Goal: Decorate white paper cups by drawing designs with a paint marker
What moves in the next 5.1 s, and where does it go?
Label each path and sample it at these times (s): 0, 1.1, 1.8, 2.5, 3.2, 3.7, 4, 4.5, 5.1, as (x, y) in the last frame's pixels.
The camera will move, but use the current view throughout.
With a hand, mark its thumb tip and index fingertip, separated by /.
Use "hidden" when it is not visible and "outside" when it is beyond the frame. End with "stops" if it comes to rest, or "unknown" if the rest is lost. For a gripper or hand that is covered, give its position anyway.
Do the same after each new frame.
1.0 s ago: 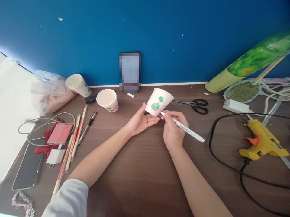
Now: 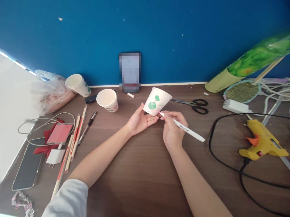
left hand: (143, 104)/(155, 105) (149, 106)/(155, 103) (149, 106)/(156, 104) (147, 105)/(155, 104) (144, 103)/(157, 105) stops

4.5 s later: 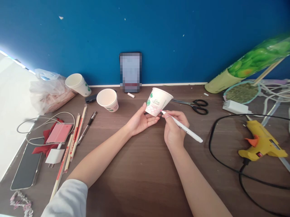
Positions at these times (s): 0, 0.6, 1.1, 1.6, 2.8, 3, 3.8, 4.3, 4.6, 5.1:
white paper cup with green print: (159, 101) (157, 101) (158, 101) (157, 101) (151, 107) (148, 119) (140, 132) stops
white paint marker: (182, 127) (182, 127) (182, 125) (182, 126) (183, 125) (177, 127) (196, 140) (174, 136) (171, 135) (172, 134)
left hand: (145, 103)/(156, 105) (144, 103)/(156, 105) (144, 103)/(158, 106) (144, 103)/(159, 107) (137, 109)/(154, 112) (137, 120)/(152, 130) (143, 148)/(134, 117) (144, 150)/(137, 118) (144, 149)/(137, 119) (144, 149)/(137, 116)
right hand: (164, 114)/(168, 114) (163, 114)/(167, 115) (165, 113)/(168, 115) (166, 113)/(169, 115) (167, 112)/(173, 101) (156, 116)/(163, 106) (183, 119)/(181, 113) (144, 131)/(153, 140) (145, 129)/(155, 142) (148, 128)/(158, 140)

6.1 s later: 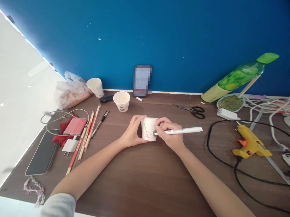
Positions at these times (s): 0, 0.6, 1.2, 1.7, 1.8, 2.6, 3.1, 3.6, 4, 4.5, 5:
left hand: (151, 141)/(148, 117) (150, 141)/(147, 117) (149, 140)/(146, 114) (148, 140)/(146, 118) (148, 140)/(146, 118) (148, 140)/(146, 118) (147, 138)/(146, 113) (147, 136)/(144, 114) stops
right hand: (155, 126)/(160, 137) (158, 125)/(166, 135) (163, 121)/(167, 133) (155, 127)/(161, 138) (155, 128)/(160, 138) (156, 127)/(163, 138) (162, 121)/(162, 129) (158, 125)/(163, 133) (154, 127)/(161, 137) stops

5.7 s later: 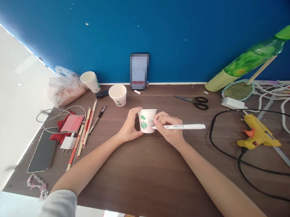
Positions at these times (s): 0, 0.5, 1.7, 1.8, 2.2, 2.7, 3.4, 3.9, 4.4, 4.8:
right hand: (154, 121)/(162, 131) (153, 120)/(160, 130) (159, 116)/(165, 127) (158, 117)/(164, 128) (156, 119)/(163, 129) (158, 118)/(163, 128) (157, 118)/(163, 129) (156, 119)/(163, 129) stops

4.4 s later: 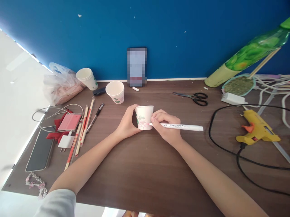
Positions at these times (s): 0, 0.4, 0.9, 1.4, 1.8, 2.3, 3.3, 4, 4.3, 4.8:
white paint marker: (177, 127) (177, 126) (179, 124) (181, 119) (180, 123) (177, 125) (179, 123) (180, 124) (179, 125) (176, 127)
right hand: (152, 118)/(158, 128) (152, 117)/(158, 127) (155, 115)/(162, 125) (160, 111)/(164, 122) (155, 115)/(164, 123) (153, 116)/(161, 126) (156, 115)/(164, 125) (156, 116)/(162, 123) (153, 115)/(162, 126) (151, 118)/(160, 128)

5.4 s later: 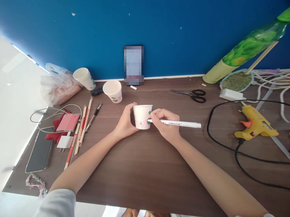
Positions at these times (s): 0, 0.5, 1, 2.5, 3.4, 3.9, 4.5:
white paint marker: (175, 123) (176, 121) (175, 117) (175, 120) (175, 117) (174, 122) (174, 121)
right hand: (150, 114)/(157, 123) (152, 113)/(161, 123) (157, 108)/(160, 117) (150, 114)/(162, 121) (154, 112)/(155, 113) (149, 115)/(155, 125) (152, 113)/(157, 124)

